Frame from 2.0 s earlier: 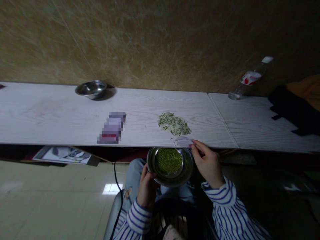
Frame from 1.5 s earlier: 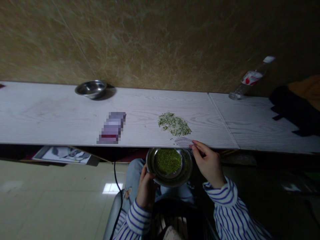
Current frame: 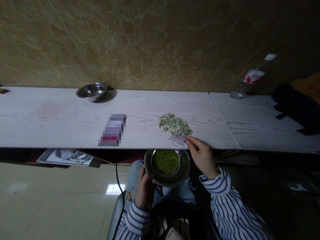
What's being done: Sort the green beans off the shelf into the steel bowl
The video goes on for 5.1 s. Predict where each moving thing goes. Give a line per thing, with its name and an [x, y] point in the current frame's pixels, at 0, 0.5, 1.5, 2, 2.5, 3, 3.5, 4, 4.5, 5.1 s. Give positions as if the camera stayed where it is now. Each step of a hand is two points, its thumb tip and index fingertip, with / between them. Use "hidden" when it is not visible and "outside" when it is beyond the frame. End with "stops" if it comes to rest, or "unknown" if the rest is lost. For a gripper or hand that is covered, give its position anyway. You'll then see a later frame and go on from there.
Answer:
steel bowl of green mung beans: [167, 166] [168, 165] [156, 168] [162, 171] [163, 169] [169, 166] [167, 165] [169, 164] [176, 166] [174, 167]
clear plastic scraper: [179, 141] [178, 139] [173, 144] [181, 139] [186, 122] [190, 119] [193, 118] [196, 118] [195, 117] [194, 123]
left hand: [154, 172]/[152, 161] [153, 172]/[151, 161] [145, 178]/[142, 166] [146, 176]/[145, 164] [148, 174]/[145, 165] [155, 170]/[153, 161] [152, 166]/[152, 156] [154, 162]/[155, 154] [160, 166]/[158, 156] [158, 167]/[157, 158]
right hand: [187, 142]/[182, 138] [186, 142]/[182, 137] [183, 145]/[180, 140] [190, 140]/[187, 135] [193, 124]/[190, 121] [197, 122]/[196, 119] [198, 121]/[200, 118] [199, 121]/[203, 118] [199, 122]/[201, 118] [198, 126]/[199, 125]

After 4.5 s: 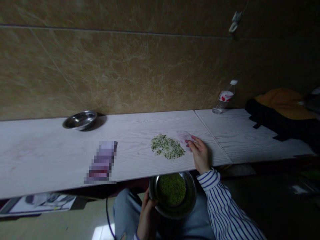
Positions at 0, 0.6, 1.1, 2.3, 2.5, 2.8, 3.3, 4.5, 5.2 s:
clear plastic scraper: [185, 137] [184, 143] [182, 160] [178, 141] [178, 137] [175, 141] [170, 149] [182, 142] [174, 147]
right hand: [188, 141]/[190, 137] [188, 146]/[189, 145] [194, 160]/[187, 161] [186, 142]/[182, 141] [185, 139]/[182, 137] [180, 142]/[177, 140] [177, 149]/[173, 146] [184, 141]/[183, 139] [175, 147]/[175, 145]

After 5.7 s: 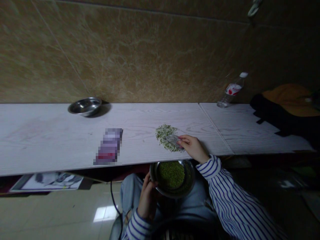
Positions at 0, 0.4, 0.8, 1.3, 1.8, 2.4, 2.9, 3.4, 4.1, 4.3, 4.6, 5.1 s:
clear plastic scraper: [173, 140] [170, 142] [177, 143] [187, 148] [194, 151] [187, 153] [184, 152] [183, 153] [178, 153] [174, 155] [178, 153] [175, 141]
right hand: [177, 142]/[176, 139] [175, 143]/[173, 140] [184, 144]/[181, 141] [195, 149]/[191, 147] [202, 152]/[199, 150] [195, 153]/[191, 150] [192, 152]/[188, 149] [191, 153]/[187, 149] [185, 153]/[181, 150] [183, 155]/[178, 151] [186, 152]/[182, 149] [181, 141]/[177, 139]

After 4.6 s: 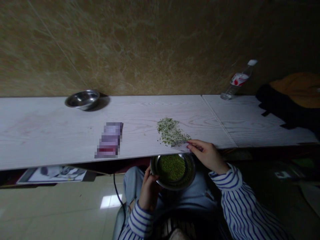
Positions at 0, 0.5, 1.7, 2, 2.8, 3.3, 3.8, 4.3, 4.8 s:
clear plastic scraper: [181, 146] [177, 134] [177, 137] [177, 139] [180, 145] [175, 146] stops
right hand: [188, 145]/[184, 142] [184, 134]/[179, 132] [185, 137]/[180, 134] [186, 140]/[182, 137] [189, 145]/[184, 142] [185, 146]/[180, 143] stops

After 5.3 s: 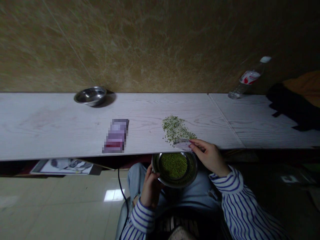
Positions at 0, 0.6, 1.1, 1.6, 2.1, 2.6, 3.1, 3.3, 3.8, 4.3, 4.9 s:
clear plastic scraper: [183, 144] [180, 141] [180, 140] [178, 140] [172, 140] [182, 143] stops
right hand: [191, 145]/[187, 141] [188, 142]/[184, 139] [187, 142]/[183, 138] [185, 141]/[180, 137] [182, 140]/[177, 137] [190, 144]/[186, 140] stops

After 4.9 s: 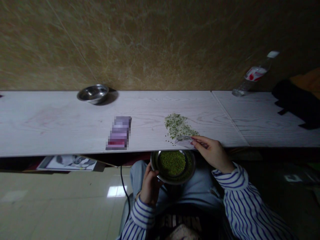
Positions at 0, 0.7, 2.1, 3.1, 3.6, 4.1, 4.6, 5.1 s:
clear plastic scraper: [185, 141] [183, 141] [182, 138] [179, 137] [181, 133] [178, 135] [177, 133] [174, 134]
right hand: [193, 142]/[188, 138] [192, 141]/[187, 137] [189, 138]/[185, 135] [186, 138]/[182, 134] [188, 135]/[185, 131] [185, 136]/[181, 132] [184, 134]/[180, 131] [182, 135]/[179, 131]

